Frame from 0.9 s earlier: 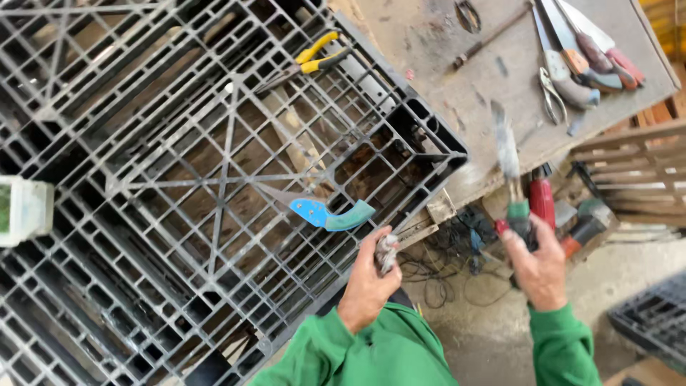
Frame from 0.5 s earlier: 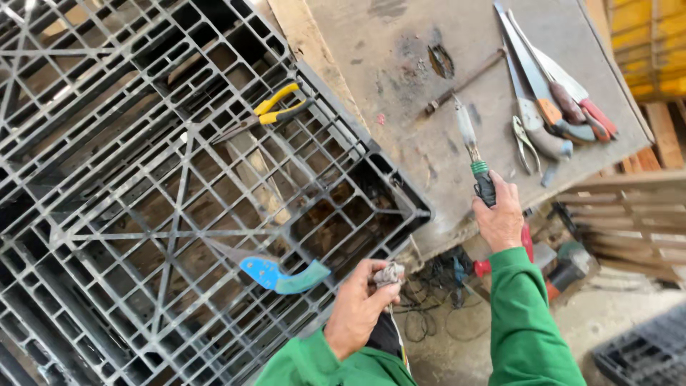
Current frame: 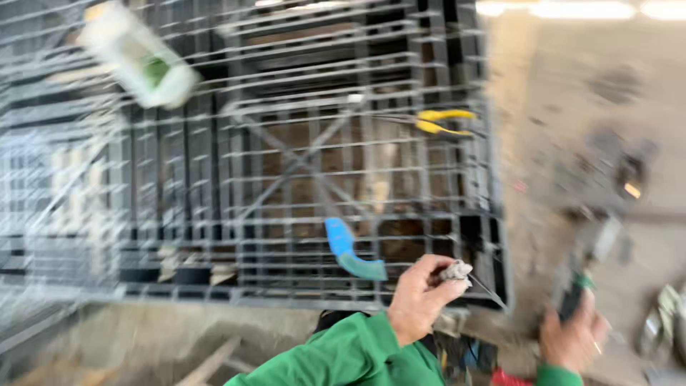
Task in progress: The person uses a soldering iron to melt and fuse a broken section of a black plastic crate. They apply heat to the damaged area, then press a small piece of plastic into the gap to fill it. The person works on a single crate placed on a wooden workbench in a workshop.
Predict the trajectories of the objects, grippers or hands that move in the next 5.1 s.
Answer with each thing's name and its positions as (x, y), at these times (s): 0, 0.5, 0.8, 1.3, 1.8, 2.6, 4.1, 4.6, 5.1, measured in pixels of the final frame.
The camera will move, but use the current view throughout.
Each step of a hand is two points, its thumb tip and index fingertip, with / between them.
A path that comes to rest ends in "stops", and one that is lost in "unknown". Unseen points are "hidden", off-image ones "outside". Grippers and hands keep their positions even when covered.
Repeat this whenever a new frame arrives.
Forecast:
green-handled soldering iron: (582, 279) (630, 247) (663, 225) outside stops
crumpled grey rag: (457, 272) (177, 137) (113, 58) (499, 166) stops
translucent white plastic tub: (137, 56) (137, 56) (137, 56) outside outside outside hidden hidden hidden
large black plastic pallet crate: (236, 134) (236, 134) (236, 134) (236, 134) (236, 134) (236, 134) (235, 149) (224, 136) (236, 127)
left hand: (459, 284)/(456, 265) (187, 143)/(170, 127) (123, 60)/(90, 45) (111, 54)/(114, 49) (210, 19)/(214, 13) outside (185, 263)/(202, 255) (194, 255)/(208, 259) (196, 270)/(213, 280)
right hand: (551, 308)/(590, 295) (467, 242)/(478, 232) (420, 204)/(436, 196) (404, 177)/(424, 162) (398, 150)/(417, 131) (413, 141)/(429, 116) unknown

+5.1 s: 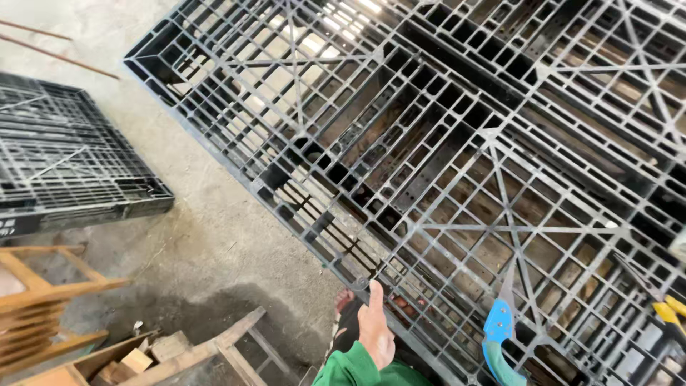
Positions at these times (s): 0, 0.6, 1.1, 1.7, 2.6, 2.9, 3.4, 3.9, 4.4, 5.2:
large black plastic pallet crate: (461, 139) (480, 134) (578, 159) (605, 182) (608, 186) (625, 173) (624, 102) (520, 96) (472, 60) (596, 24)
left hand: (371, 287)/(383, 306) (398, 263)/(419, 277) (430, 193)/(418, 207) (536, 257)/(491, 237) outside/(649, 343) outside/(625, 335) (560, 287)/(546, 228) (403, 194)/(413, 134) (325, 161)/(295, 132) (372, 116)/(341, 115)

